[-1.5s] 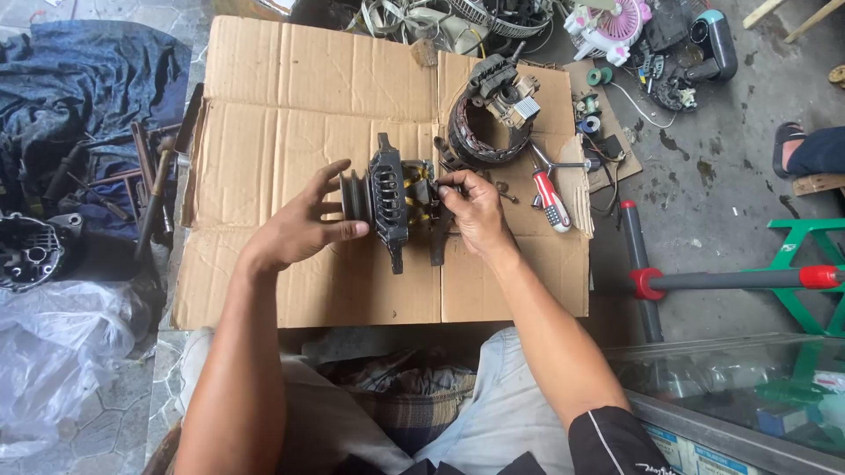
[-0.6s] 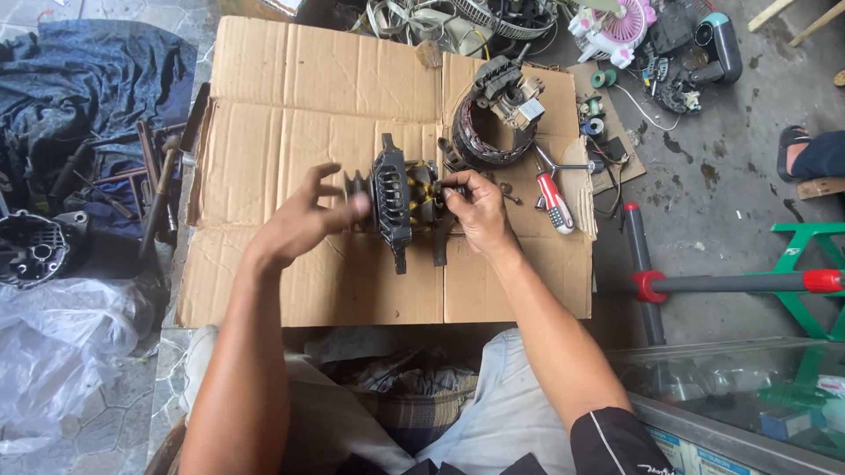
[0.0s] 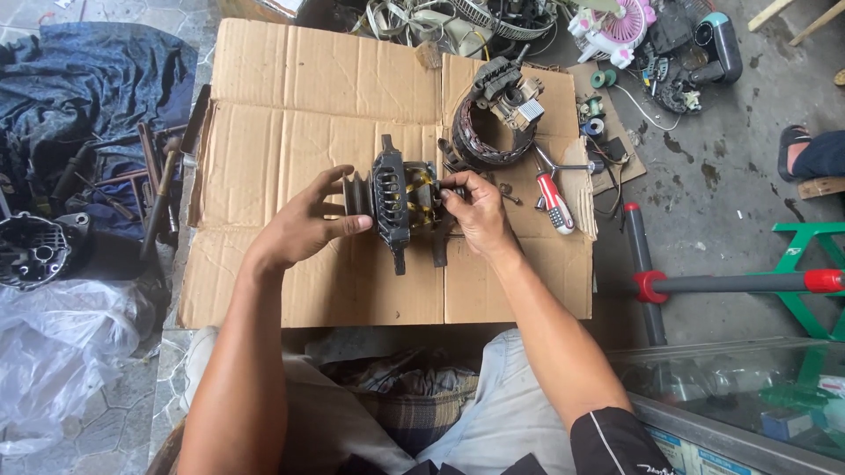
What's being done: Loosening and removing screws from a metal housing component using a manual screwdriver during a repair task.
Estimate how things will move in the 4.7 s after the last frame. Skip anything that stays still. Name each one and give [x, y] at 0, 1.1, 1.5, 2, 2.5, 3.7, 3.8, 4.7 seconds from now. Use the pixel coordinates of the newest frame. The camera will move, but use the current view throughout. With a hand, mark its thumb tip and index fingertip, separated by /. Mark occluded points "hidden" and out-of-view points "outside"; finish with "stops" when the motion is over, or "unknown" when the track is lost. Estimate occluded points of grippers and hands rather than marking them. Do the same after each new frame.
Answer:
dark sandpaper strip: [441, 236] [442, 236] [440, 236] [439, 236] [437, 234] [436, 234] [437, 235] [487, 179]
left hand: [370, 225]/[344, 169] [357, 171]/[350, 199] [361, 219]/[340, 176] [360, 220]/[340, 172] [354, 215]/[338, 174] [341, 151]/[342, 209] [330, 154]/[337, 189] [345, 165]/[352, 179]
right hand: [438, 194]/[441, 181] [440, 195]/[442, 181] [437, 194]/[440, 179] [438, 195]/[439, 181] [436, 195]/[437, 181] [434, 196]/[435, 181] [436, 195]/[436, 182] [505, 159]/[505, 151]

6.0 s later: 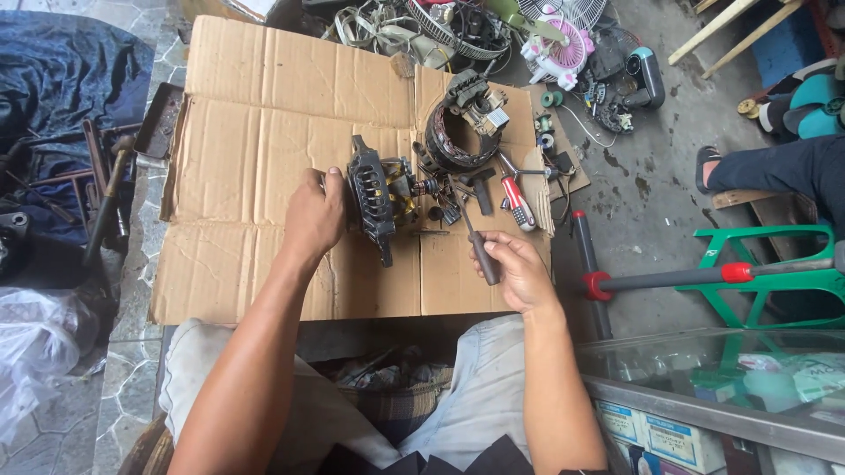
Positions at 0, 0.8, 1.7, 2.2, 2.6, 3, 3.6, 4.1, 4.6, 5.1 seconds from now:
thin screwdriver-like tool with dark handle: [477, 243] [442, 215] [437, 196] [437, 197] [435, 201] [434, 200] [436, 199] [435, 195] [434, 193] [434, 201]
left hand: [335, 169]/[330, 186] [345, 178]/[340, 176] [353, 176]/[347, 175] [354, 179]/[346, 177] [351, 175]/[349, 178] [353, 175]/[350, 180] [352, 175]/[349, 179] [351, 179]/[347, 173] stops
right hand: [487, 245]/[478, 235] [449, 231]/[441, 209] [445, 229]/[438, 202] [444, 230]/[438, 204] [447, 233]/[438, 206] [444, 232]/[436, 205] [444, 232]/[437, 205] [446, 230]/[437, 204] [443, 225]/[434, 199] [443, 235]/[435, 209]

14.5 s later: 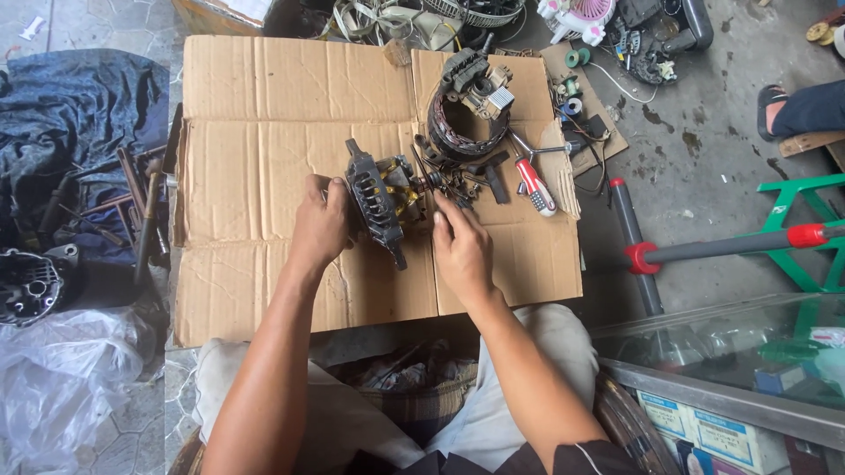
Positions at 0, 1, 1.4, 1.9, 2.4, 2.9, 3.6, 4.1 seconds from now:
right hand: [441, 219]/[435, 196] [452, 227]/[447, 198] [443, 228]/[432, 203] [444, 231]/[430, 204] [442, 232]/[430, 203] [443, 224]/[432, 196] [440, 218]/[430, 189] [444, 236]/[433, 207]

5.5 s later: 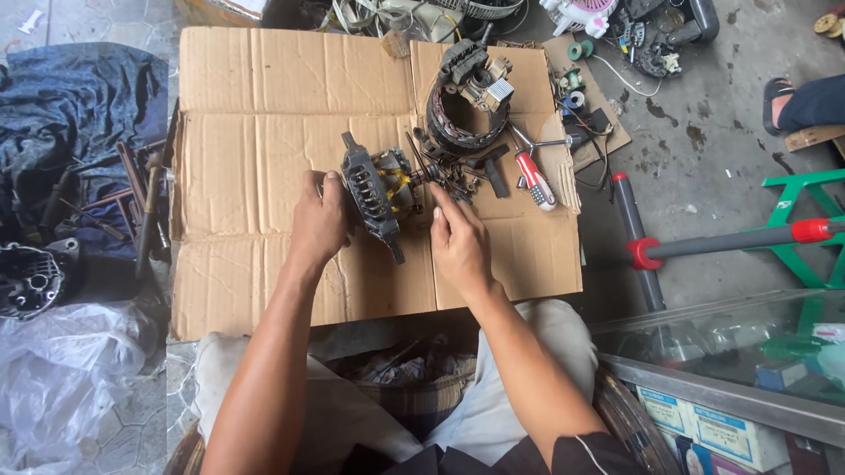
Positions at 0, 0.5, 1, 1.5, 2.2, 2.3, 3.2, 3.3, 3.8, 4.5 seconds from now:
thin screwdriver-like tool with dark handle: [426, 175] [428, 187] [426, 176] [429, 183] [427, 177] [431, 188] [429, 186] [431, 192] [430, 188] [433, 194]
right hand: [441, 214]/[429, 185] [443, 225]/[430, 197] [439, 216]/[428, 187] [443, 222]/[431, 194] [441, 217]/[429, 189] [444, 227]/[432, 198] [442, 223]/[429, 194] [444, 230]/[432, 201] [445, 224]/[432, 196] [447, 232]/[435, 204]

